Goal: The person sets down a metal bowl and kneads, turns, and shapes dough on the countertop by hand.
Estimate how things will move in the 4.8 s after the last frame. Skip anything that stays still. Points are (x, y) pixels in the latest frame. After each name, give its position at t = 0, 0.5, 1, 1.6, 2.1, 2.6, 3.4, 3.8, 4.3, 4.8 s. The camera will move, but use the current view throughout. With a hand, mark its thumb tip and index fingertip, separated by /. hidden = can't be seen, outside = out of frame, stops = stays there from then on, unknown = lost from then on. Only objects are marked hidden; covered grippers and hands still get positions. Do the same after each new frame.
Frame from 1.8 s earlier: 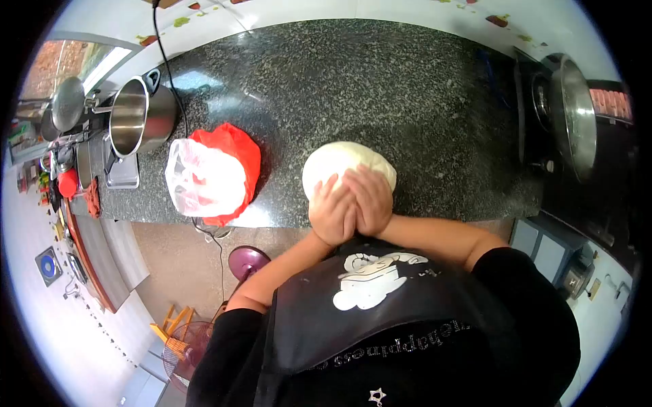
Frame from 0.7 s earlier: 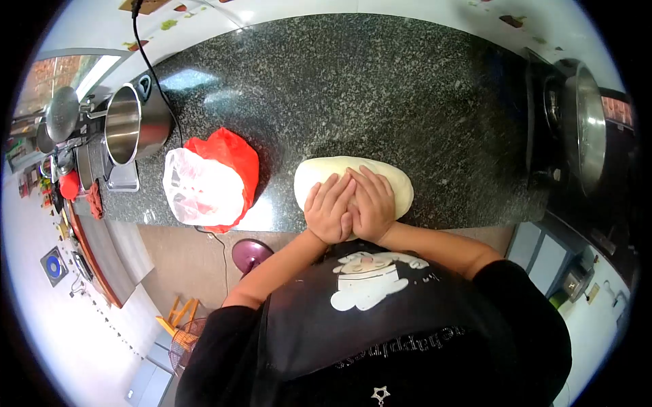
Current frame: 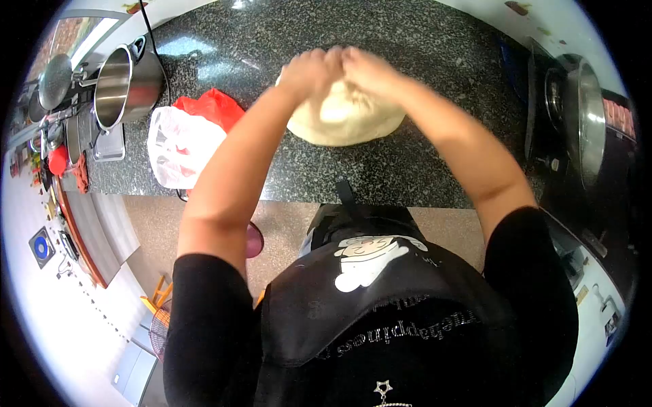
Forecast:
large lump of pale dough: (342, 105) (346, 122) (338, 79) (364, 166) (390, 145) (363, 108) (345, 86) (363, 130) (350, 94) (360, 126)
left hand: (338, 72)/(335, 59) (352, 155)/(342, 128) (330, 56)/(322, 40) (302, 164)/(315, 140) (353, 219)/(269, 161) (350, 60)/(335, 64) (317, 35)/(318, 38) (363, 133)/(358, 117) (330, 39)/(320, 27) (367, 117)/(355, 99)
right hand: (340, 64)/(343, 72) (354, 148)/(353, 122) (332, 47)/(328, 39) (409, 132)/(392, 119) (469, 191)/(469, 152) (366, 59)/(359, 60) (338, 35)/(333, 39) (367, 130)/(365, 115) (341, 30)/(340, 16) (379, 109)/(380, 101)

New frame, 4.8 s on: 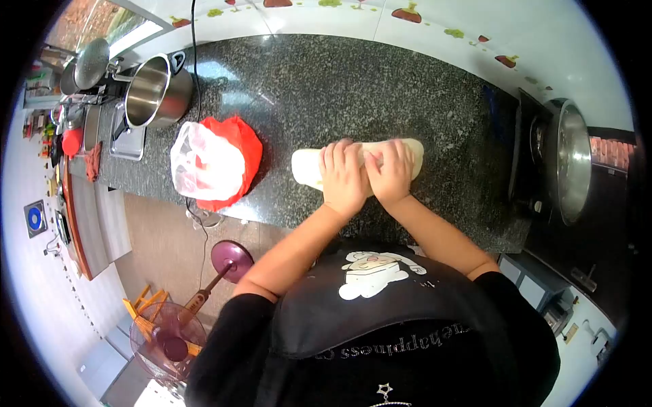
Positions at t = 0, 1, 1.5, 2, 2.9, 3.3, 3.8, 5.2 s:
large lump of pale dough: (358, 167) (355, 123) (365, 145) (381, 164) (376, 130) (384, 149) (366, 118) (362, 99)
left hand: (363, 159)/(355, 143) (275, 95)/(288, 88) (369, 200)/(376, 185) (370, 123)/(368, 120) (357, 75)/(354, 74) (398, 165)/(389, 141) (372, 116)/(365, 95) (342, 55)/(328, 46)
right hand: (374, 153)/(375, 146) (437, 121)/(442, 108) (353, 120)/(340, 121) (381, 104)/(376, 97) (383, 62)/(381, 67) (406, 162)/(401, 142) (377, 111)/(374, 90) (359, 52)/(361, 45)

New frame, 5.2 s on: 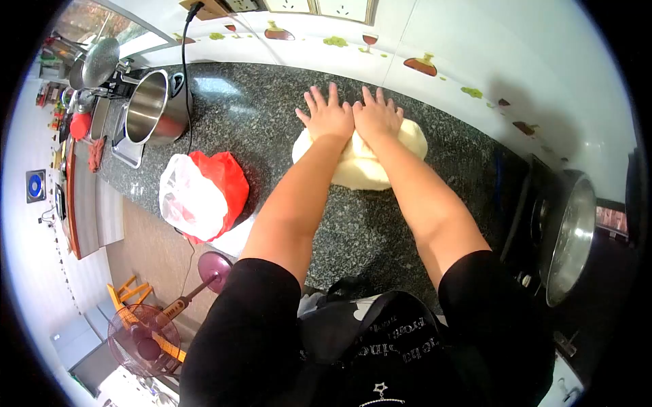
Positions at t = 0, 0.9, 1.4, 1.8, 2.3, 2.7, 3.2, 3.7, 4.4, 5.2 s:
large lump of pale dough: (360, 152) (366, 180) (363, 161) (370, 177) (351, 207) (347, 211) (350, 176) (347, 212) (345, 167) (349, 221)
left hand: (344, 103)/(331, 88) (360, 151)/(362, 136) (303, 125)/(297, 113) (343, 216)/(345, 188) (320, 175)/(329, 155) (340, 239)/(346, 219) (356, 167)/(357, 141) (350, 181)/(348, 179) (344, 141)/(339, 124) (335, 211)/(334, 200)
right hand: (362, 101)/(367, 92) (371, 149)/(376, 130) (455, 141)/(451, 128) (403, 142)/(385, 130) (319, 251)/(316, 247) (349, 231)/(353, 210) (361, 146)/(355, 131) (359, 234)/(356, 213) (342, 139)/(342, 119) (336, 206)/(337, 191)

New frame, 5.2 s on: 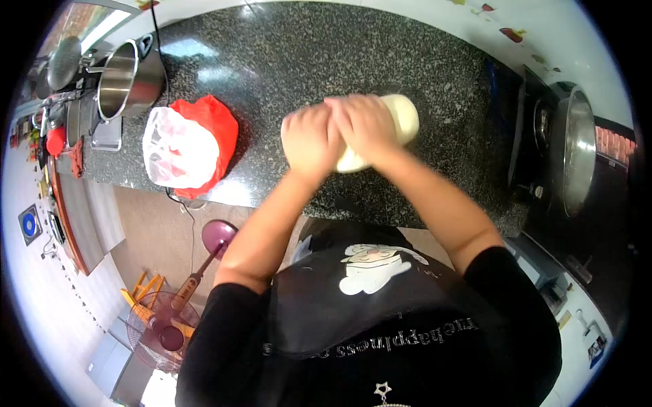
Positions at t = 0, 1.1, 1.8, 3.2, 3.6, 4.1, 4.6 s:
large lump of pale dough: (351, 132) (359, 166) (350, 143) (337, 107) (352, 144) (362, 169) (360, 171)
left hand: (336, 116)/(332, 108) (317, 215)/(321, 186) (319, 138)/(322, 116) (300, 81)/(299, 72) (330, 174)/(297, 154) (299, 184)/(304, 175) (366, 201)/(364, 192)
right hand: (336, 112)/(333, 100) (386, 194)/(378, 181) (378, 121)/(370, 103) (346, 71)/(354, 68) (393, 91)/(371, 87) (364, 182)/(356, 172) (364, 200)/(360, 178)

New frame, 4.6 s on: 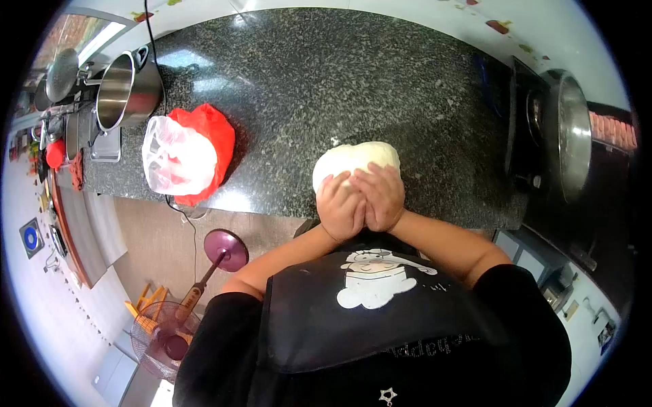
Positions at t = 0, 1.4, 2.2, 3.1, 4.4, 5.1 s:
large lump of pale dough: (357, 170) (336, 103) (339, 147) (346, 161) (322, 93) (322, 93)
left hand: (363, 199)/(361, 190) (327, 59)/(324, 53) (333, 150)/(325, 131) (344, 192)/(340, 169) (276, 218)/(270, 201) (243, 126)/(244, 114)
right hand: (361, 197)/(356, 176) (333, 56)/(336, 53) (333, 152)/(334, 130) (344, 191)/(344, 171) (329, 155)/(333, 137) (402, 59)/(390, 60)

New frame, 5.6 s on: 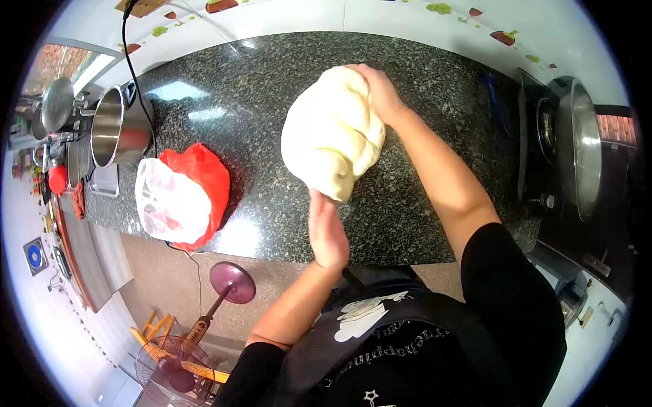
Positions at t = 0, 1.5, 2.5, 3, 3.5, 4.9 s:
large lump of pale dough: (333, 132) (313, 127) (311, 96) (332, 204) (347, 231) (326, 189)
left hand: (333, 201)/(318, 169) (294, 82)/(296, 75) (280, 50)/(277, 47) (252, 215)/(259, 181) (227, 275)/(225, 173) (256, 181)/(300, 159)
right hand: (358, 64)/(336, 71) (306, 76)/(302, 73) (304, 37)/(307, 28) (400, 154)/(384, 141) (474, 162)/(421, 96) (366, 141)/(341, 135)

